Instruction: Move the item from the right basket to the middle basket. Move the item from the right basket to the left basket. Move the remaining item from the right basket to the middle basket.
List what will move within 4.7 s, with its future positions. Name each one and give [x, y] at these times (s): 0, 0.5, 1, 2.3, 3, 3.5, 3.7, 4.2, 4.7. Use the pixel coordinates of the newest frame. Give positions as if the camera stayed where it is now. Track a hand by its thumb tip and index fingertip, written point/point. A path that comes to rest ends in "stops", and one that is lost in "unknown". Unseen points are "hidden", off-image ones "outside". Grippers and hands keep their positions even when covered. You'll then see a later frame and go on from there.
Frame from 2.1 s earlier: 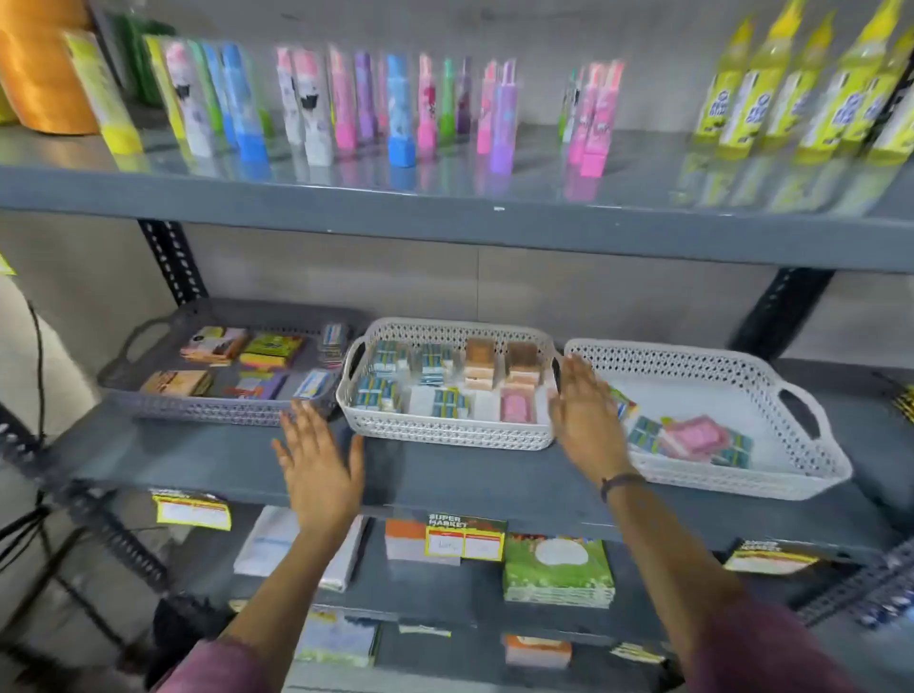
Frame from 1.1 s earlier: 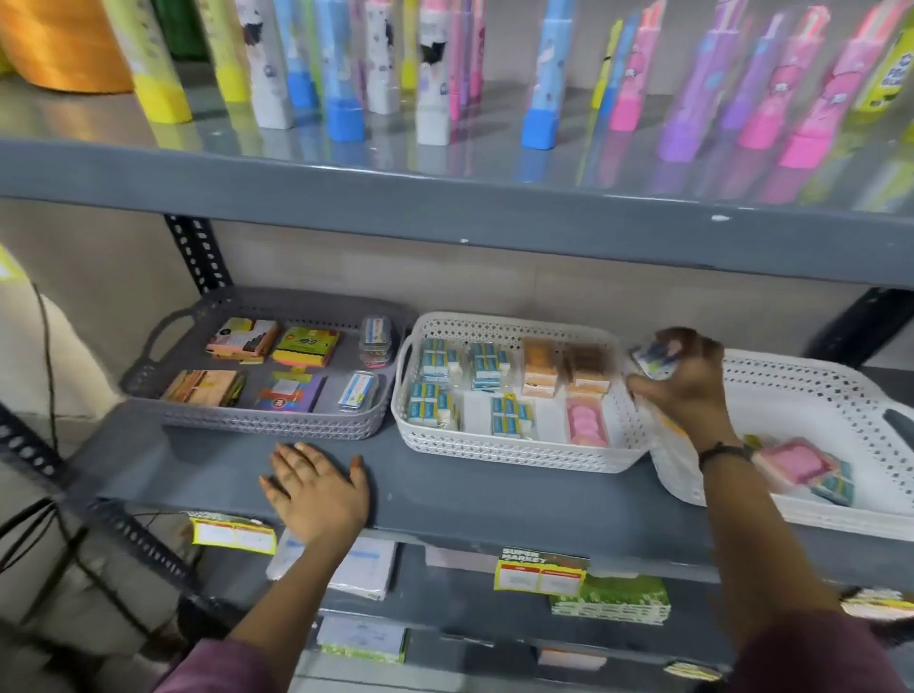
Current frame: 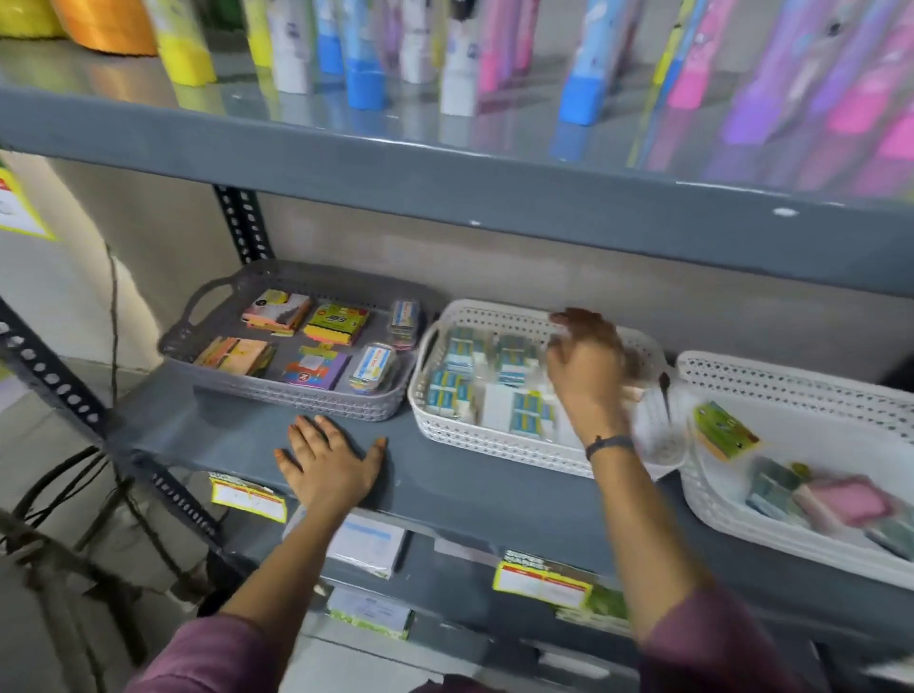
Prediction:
green and yellow box: [724, 430] [706, 418] [725, 402] [317, 367] stops
pink item in clear pack: [845, 500] [845, 500] [845, 500] [845, 500] [889, 508] [782, 428] [641, 413] [622, 428] [622, 428]
blue striped eraser pack: [775, 490] [775, 490] [775, 490] [775, 490] [775, 490] [775, 490] [775, 490] [775, 490] [768, 459]
left hand: [378, 436]/[313, 414] [383, 439]/[315, 419] [386, 440]/[317, 419] [420, 454]/[361, 439] [596, 506]/[518, 472] [591, 507]/[517, 470] [592, 508]/[519, 465] [586, 509]/[519, 473] [585, 509]/[520, 473]
right hand: [568, 344]/[566, 324] [702, 434]/[712, 431] [758, 423]/[734, 404] [387, 350]/[354, 333] [786, 502]/[802, 485] [747, 450]/[772, 403] [631, 443]/[625, 387] [725, 426]/[738, 396] [749, 469]/[767, 435]

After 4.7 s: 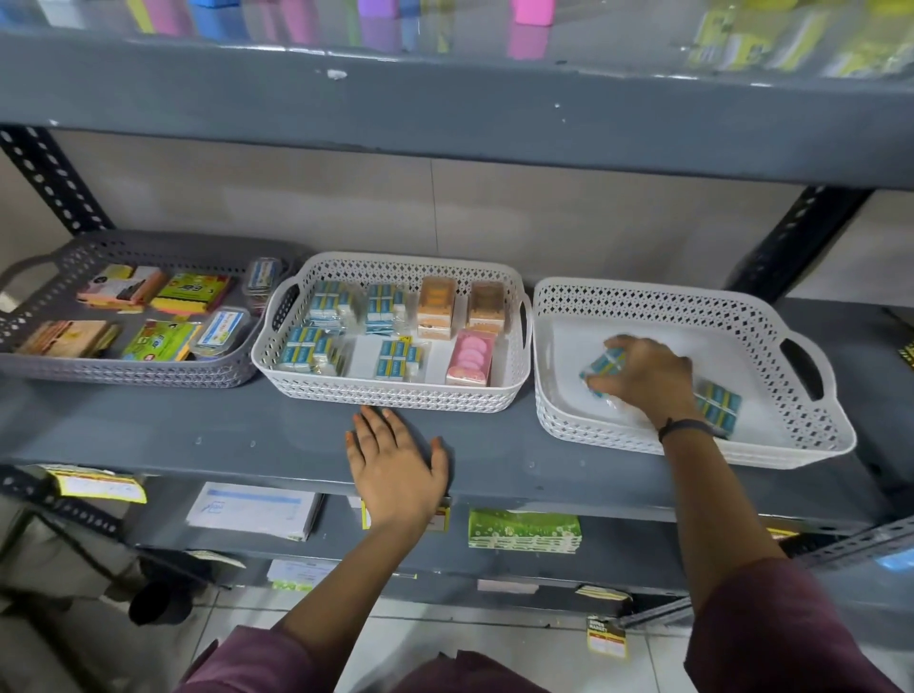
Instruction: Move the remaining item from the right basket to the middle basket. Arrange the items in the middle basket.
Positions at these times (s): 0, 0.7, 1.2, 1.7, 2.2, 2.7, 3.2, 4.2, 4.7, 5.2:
blue striped eraser pack: [607, 367] [399, 358] [399, 358] [399, 358] [399, 358] [399, 358] hidden hidden hidden hidden
blue striped eraser pack: [717, 407] [717, 407] [704, 408] [593, 400] [584, 390] [387, 336] [362, 346] [393, 351] [404, 352] [394, 354]
left hand: [435, 439]/[382, 416] [437, 451]/[389, 438] [434, 445]/[383, 429] [434, 441]/[384, 420] [435, 444]/[389, 415] [373, 446]/[390, 441] [338, 364]/[360, 364] [412, 274]/[447, 305] [367, 286]/[380, 333] [374, 291]/[382, 335]
right hand: [585, 379]/[605, 345] [418, 338]/[416, 313] [674, 436]/[681, 386] [604, 397]/[624, 368] [571, 400]/[595, 387] [426, 321]/[417, 312] [476, 303]/[462, 316] [494, 283]/[461, 295] [417, 290]/[424, 319] [427, 294]/[431, 323]

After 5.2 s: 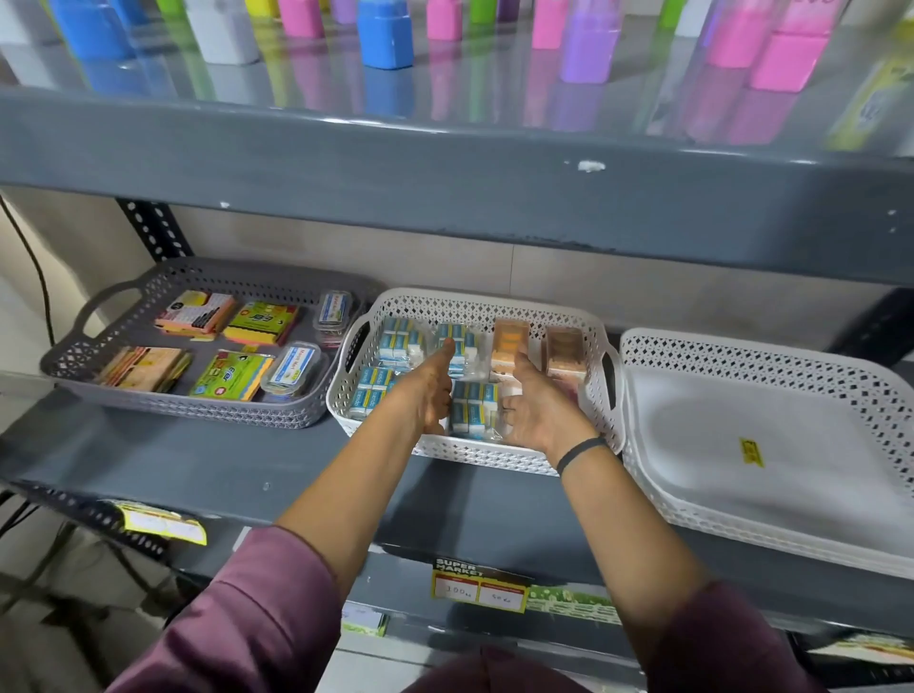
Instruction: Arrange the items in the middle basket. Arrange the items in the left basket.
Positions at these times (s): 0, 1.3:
blue striped eraser pack: [474, 409] [430, 402]
left hand: [457, 340]/[456, 382] [220, 290]/[259, 342]
right hand: [512, 344]/[507, 371] [297, 288]/[302, 307]

